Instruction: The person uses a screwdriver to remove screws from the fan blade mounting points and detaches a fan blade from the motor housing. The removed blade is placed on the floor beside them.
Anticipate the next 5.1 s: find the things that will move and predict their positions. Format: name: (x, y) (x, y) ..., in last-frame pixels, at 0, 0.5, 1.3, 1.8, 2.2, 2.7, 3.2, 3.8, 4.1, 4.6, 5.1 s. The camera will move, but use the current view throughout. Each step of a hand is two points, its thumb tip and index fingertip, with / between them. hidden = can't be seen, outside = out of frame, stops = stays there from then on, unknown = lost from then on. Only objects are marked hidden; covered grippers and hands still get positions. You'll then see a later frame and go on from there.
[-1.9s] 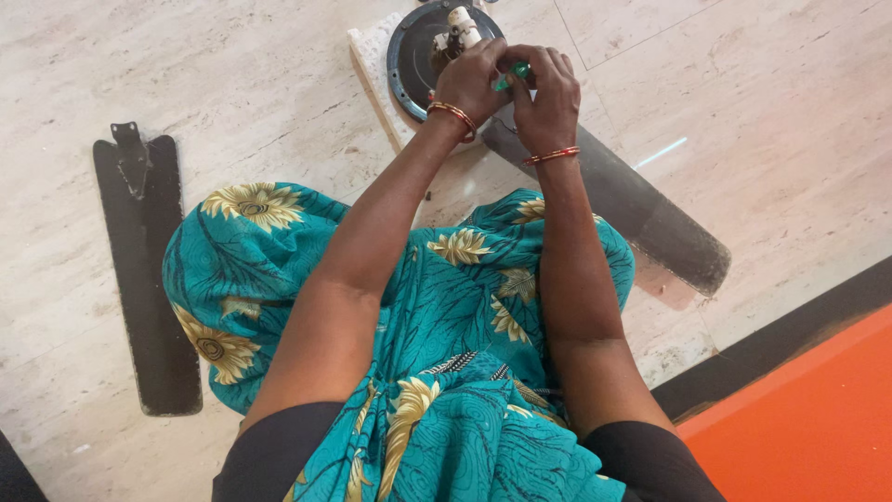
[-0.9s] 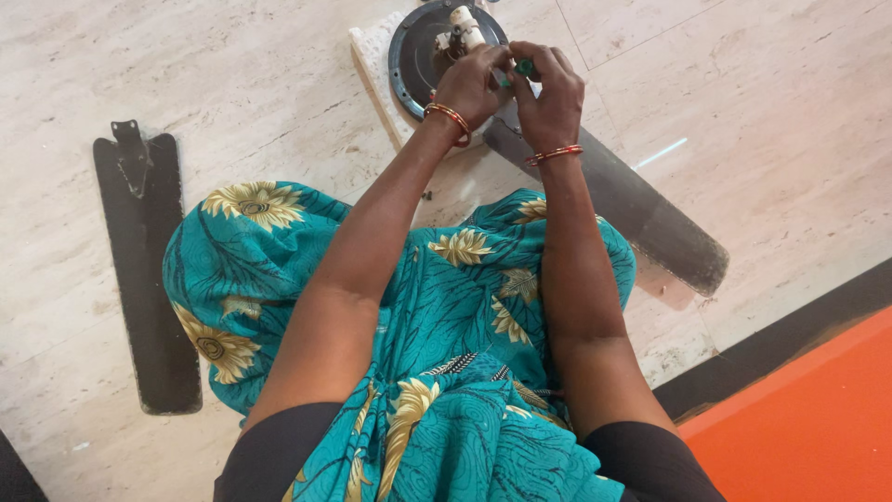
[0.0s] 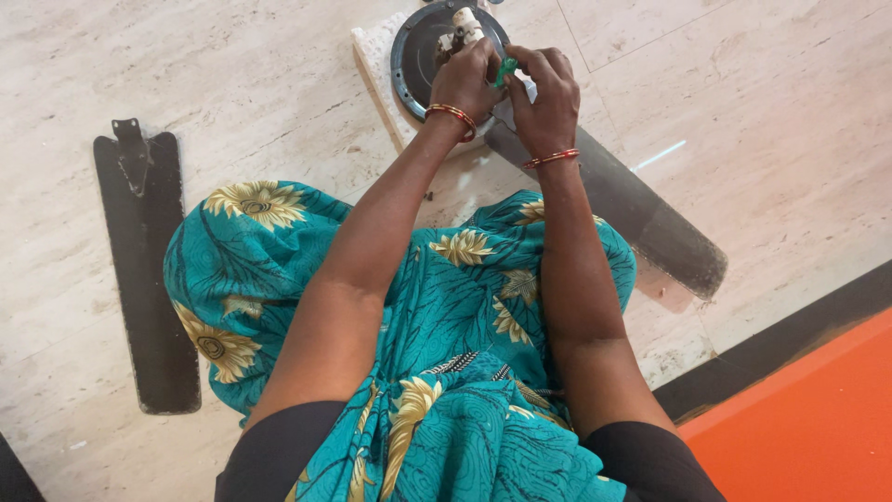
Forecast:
left hand: (504, 82)/(489, 73) (513, 84)/(506, 68) (514, 86)/(509, 59) (508, 89)/(507, 65) (509, 88)/(505, 69) (507, 85)/(503, 67) (512, 88)/(512, 69) (503, 84)/(501, 61) (514, 85)/(509, 68) (511, 82)/(502, 63) (508, 81)/(497, 65)

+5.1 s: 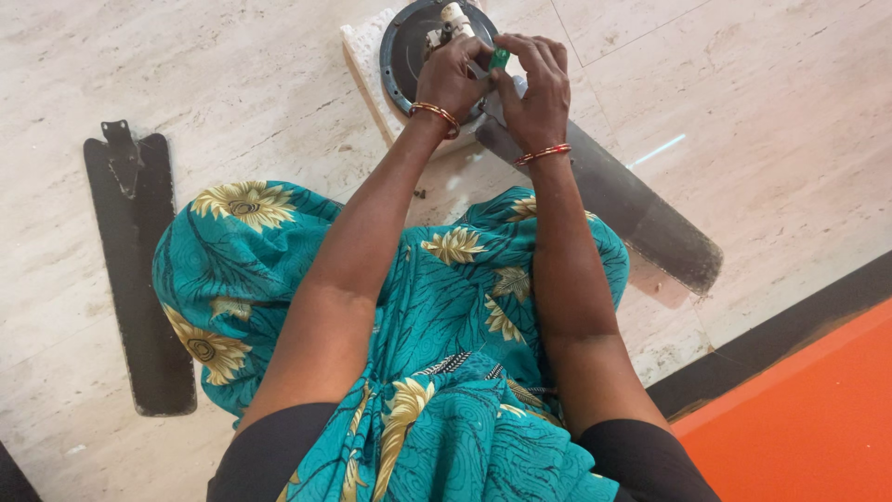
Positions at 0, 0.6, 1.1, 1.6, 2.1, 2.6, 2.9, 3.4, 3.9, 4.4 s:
green-handled screwdriver: (496, 63) (495, 70) (500, 63) (543, 60) (547, 63) (548, 64) (547, 63) (541, 64) (540, 73) (538, 72)
left hand: (501, 74)/(489, 58) (503, 78)/(488, 56) (503, 82)/(500, 43) (483, 106)/(491, 92) (486, 108)/(481, 100) (501, 90)/(494, 91) (501, 85)/(485, 88) (234, 122)/(225, 116) (167, 189)/(172, 179) (387, 181)/(390, 178)
right hand: (497, 73)/(499, 41) (503, 70)/(496, 46) (500, 71)/(506, 38) (559, 45)/(575, 13) (566, 43)/(580, 20) (560, 45)/(570, 24) (561, 44)/(573, 21) (559, 54)/(568, 29) (559, 61)/(565, 36) (553, 59)/(559, 34)

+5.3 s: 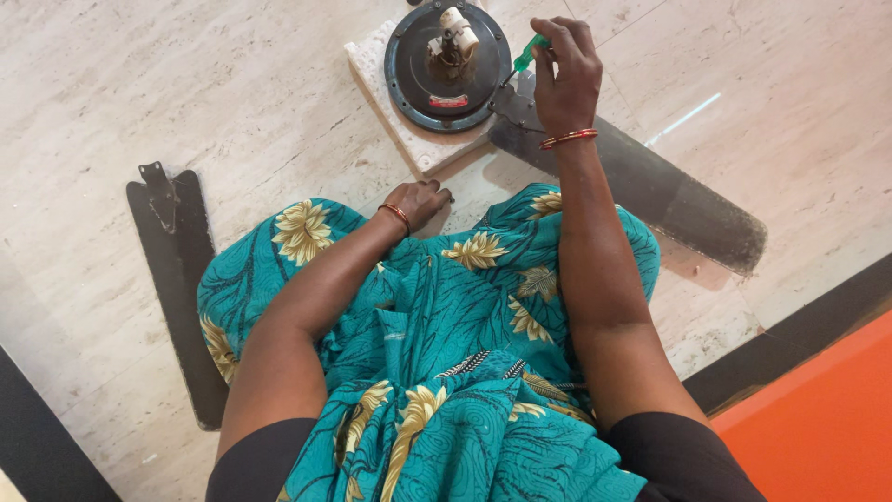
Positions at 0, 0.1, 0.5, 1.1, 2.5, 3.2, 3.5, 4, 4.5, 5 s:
left hand: (437, 207)/(445, 200) (439, 207)/(450, 199) (447, 202)/(472, 188) (451, 198)/(470, 184) (450, 191)/(454, 186) (506, 69)/outside (509, 64)/(508, 51) (507, 63)/(505, 49) (512, 58)/(513, 48) (512, 68)/(512, 49)
right hand: (536, 45)/(535, 20) (536, 45)/(534, 20) (534, 44)/(531, 20) (531, 48)/(527, 21) (514, 57)/(504, 19) (508, 68)/(497, 17) (504, 54)/(505, 4) (507, 57)/(515, 41) (505, 58)/(510, 35) (513, 56)/(513, 30)

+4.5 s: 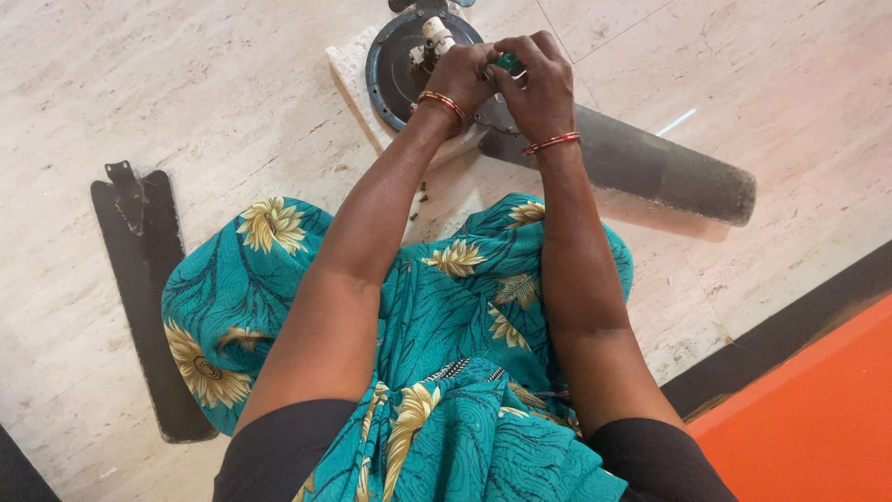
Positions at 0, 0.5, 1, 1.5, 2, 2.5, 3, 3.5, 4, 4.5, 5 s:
left hand: (501, 70)/(502, 59) (501, 79)/(500, 60) (494, 82)/(496, 64) (496, 77)/(492, 67) (494, 88)/(495, 68) (494, 79)/(489, 71) (501, 89)/(502, 78) (502, 84)/(488, 73) (500, 87)/(492, 71) (478, 88)/(479, 70) (458, 122)/(473, 94)
right hand: (495, 69)/(500, 48) (503, 68)/(503, 43) (494, 71)/(501, 51) (506, 71)/(505, 55) (506, 77)/(505, 62) (503, 80)/(504, 50) (510, 69)/(520, 51) (500, 65)/(521, 50) (506, 68)/(515, 41) (505, 60)/(518, 40) (514, 56)/(524, 37)

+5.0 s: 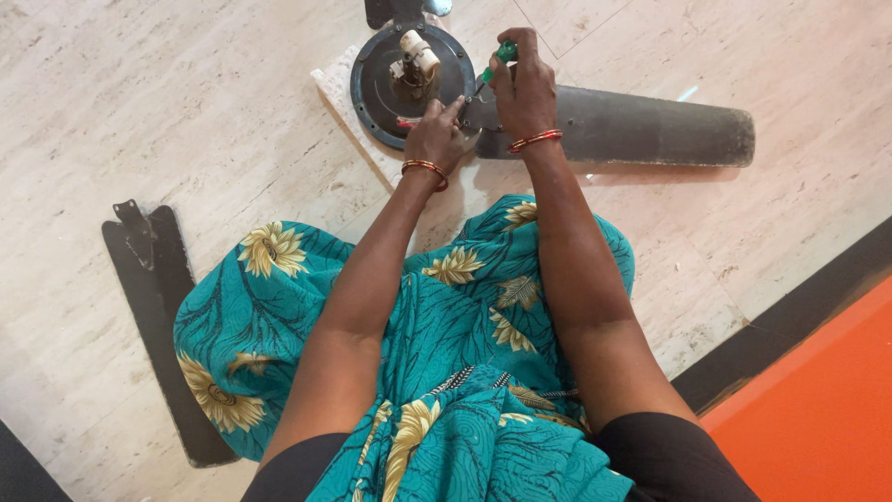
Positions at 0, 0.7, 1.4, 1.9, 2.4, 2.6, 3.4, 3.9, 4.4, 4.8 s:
left hand: (451, 128)/(464, 100) (455, 128)/(469, 108) (458, 131)/(470, 112) (456, 131)/(470, 114) (455, 127)/(469, 110) (456, 129)/(470, 110) (467, 82)/(471, 73) (470, 80)/(470, 74) (466, 91)/(467, 79) (477, 79)/(466, 72)
right hand: (497, 59)/(505, 40) (496, 73)/(504, 54) (494, 66)/(506, 48) (493, 69)/(500, 51) (488, 72)/(492, 52) (471, 64)/(484, 56) (470, 72)/(480, 65) (469, 68)/(480, 63) (465, 79)/(472, 69) (467, 64)/(483, 54)

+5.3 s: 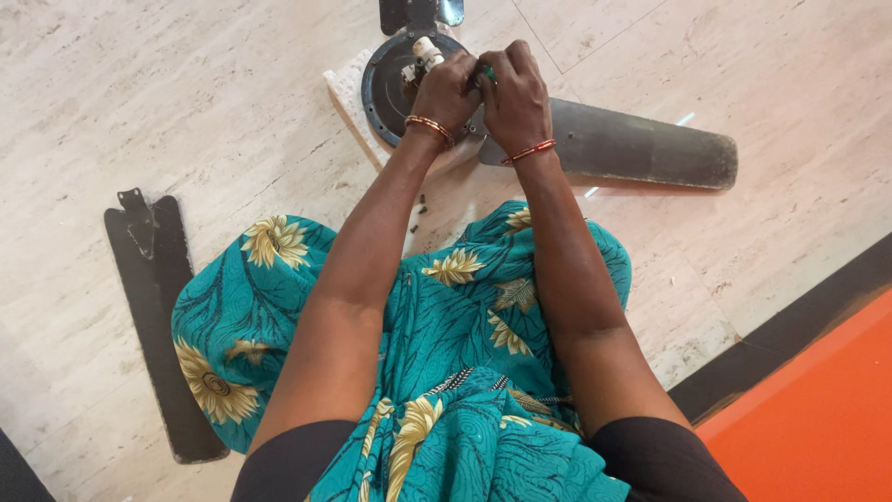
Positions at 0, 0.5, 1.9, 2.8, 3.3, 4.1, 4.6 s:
left hand: (480, 82)/(479, 70) (481, 85)/(485, 69) (464, 107)/(474, 85) (477, 104)/(478, 95) (481, 111)/(479, 86) stops
right hand: (485, 77)/(485, 60) (481, 80)/(481, 43) (500, 84)/(473, 62) stops

